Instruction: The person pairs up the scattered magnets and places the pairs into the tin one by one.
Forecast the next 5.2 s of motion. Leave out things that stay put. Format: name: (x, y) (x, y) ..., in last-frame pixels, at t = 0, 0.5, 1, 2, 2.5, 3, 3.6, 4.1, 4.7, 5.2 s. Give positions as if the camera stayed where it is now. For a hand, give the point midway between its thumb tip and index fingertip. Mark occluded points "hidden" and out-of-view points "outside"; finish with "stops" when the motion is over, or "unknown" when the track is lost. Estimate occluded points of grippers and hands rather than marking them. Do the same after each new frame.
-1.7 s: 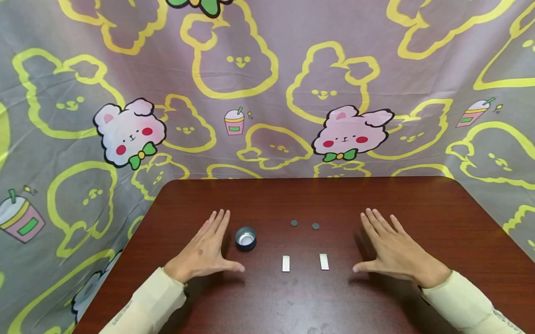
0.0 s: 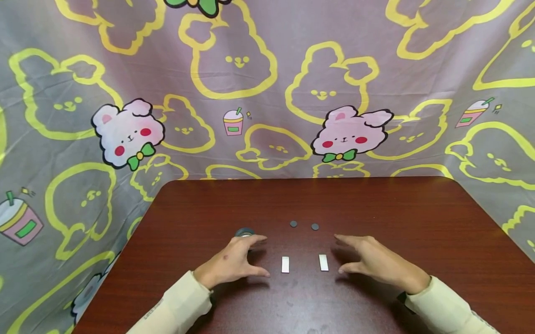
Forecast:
silver rectangular magnet: (285, 264) (285, 264) (285, 264) (285, 264) (286, 263) (290, 261) (294, 259) stops
left hand: (268, 257) (272, 258) (277, 258) (287, 263) (287, 263) (292, 261) (296, 260) stops
right hand: (336, 253) (331, 256) (330, 254) (325, 260) (322, 261) (318, 261) (315, 260) stops

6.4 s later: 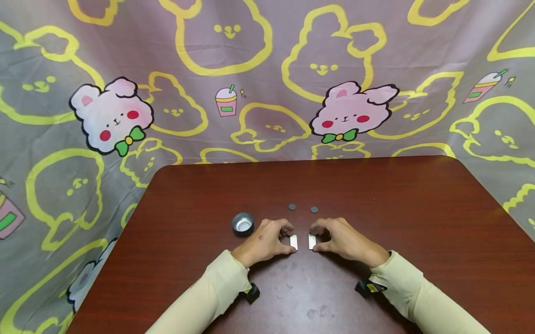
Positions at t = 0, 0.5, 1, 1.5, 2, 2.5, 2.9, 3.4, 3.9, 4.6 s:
silver rectangular magnet: (293, 242) (295, 242) (300, 243) (299, 243) (299, 244) (300, 243) (300, 245) (300, 229) (294, 222) (278, 219)
silver rectangular magnet: (312, 241) (310, 242) (306, 243) (306, 243) (306, 244) (308, 243) (308, 245) (307, 231) (300, 225) (284, 223)
left hand: (296, 241) (298, 242) (301, 242) (292, 243) (274, 231) (246, 221) (242, 225) (242, 224) (245, 227) (247, 228)
right hand: (311, 242) (309, 242) (306, 243) (304, 245) (305, 246) (307, 246) (305, 241) (309, 228) (303, 223) (287, 221)

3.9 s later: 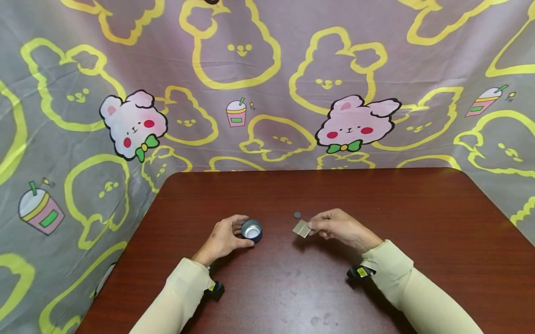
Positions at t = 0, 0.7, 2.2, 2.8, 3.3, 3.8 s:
silver rectangular magnet: (299, 227) (283, 225) (253, 225) (250, 227) (245, 228) hidden
silver rectangular magnet: (305, 231) (289, 229) (258, 228) (255, 229) (248, 226) hidden
right hand: (308, 229) (292, 227) (261, 224) (257, 226) (255, 225) (252, 226)

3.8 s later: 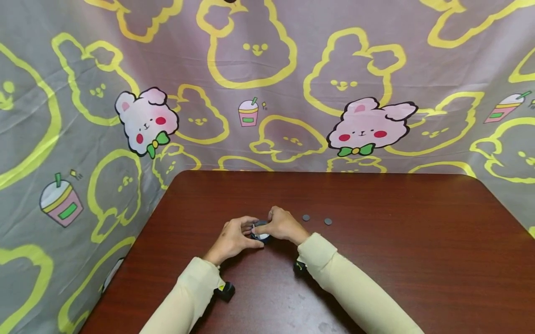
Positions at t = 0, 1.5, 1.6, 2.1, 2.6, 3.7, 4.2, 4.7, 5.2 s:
left hand: (262, 233) (284, 221) (287, 221) (300, 218) (306, 218) (310, 217) stops
right hand: (260, 227) (304, 227) (308, 227) (322, 223) (329, 222) (328, 221) (322, 221) stops

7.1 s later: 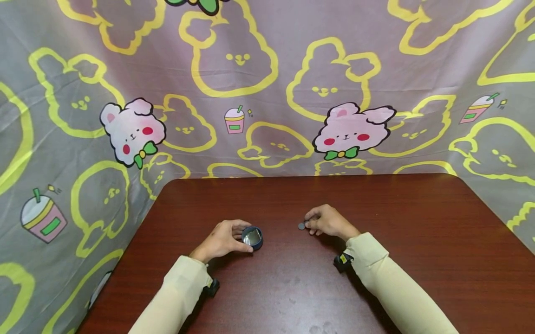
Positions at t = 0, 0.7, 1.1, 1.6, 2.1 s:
dark round magnet: (301, 225) (302, 226) (296, 225) (283, 225) (271, 227)
dark round magnet: (307, 223) (305, 223) (300, 222) (287, 222) (275, 224)
right hand: (305, 225) (306, 224) (300, 223) (288, 222) (275, 225)

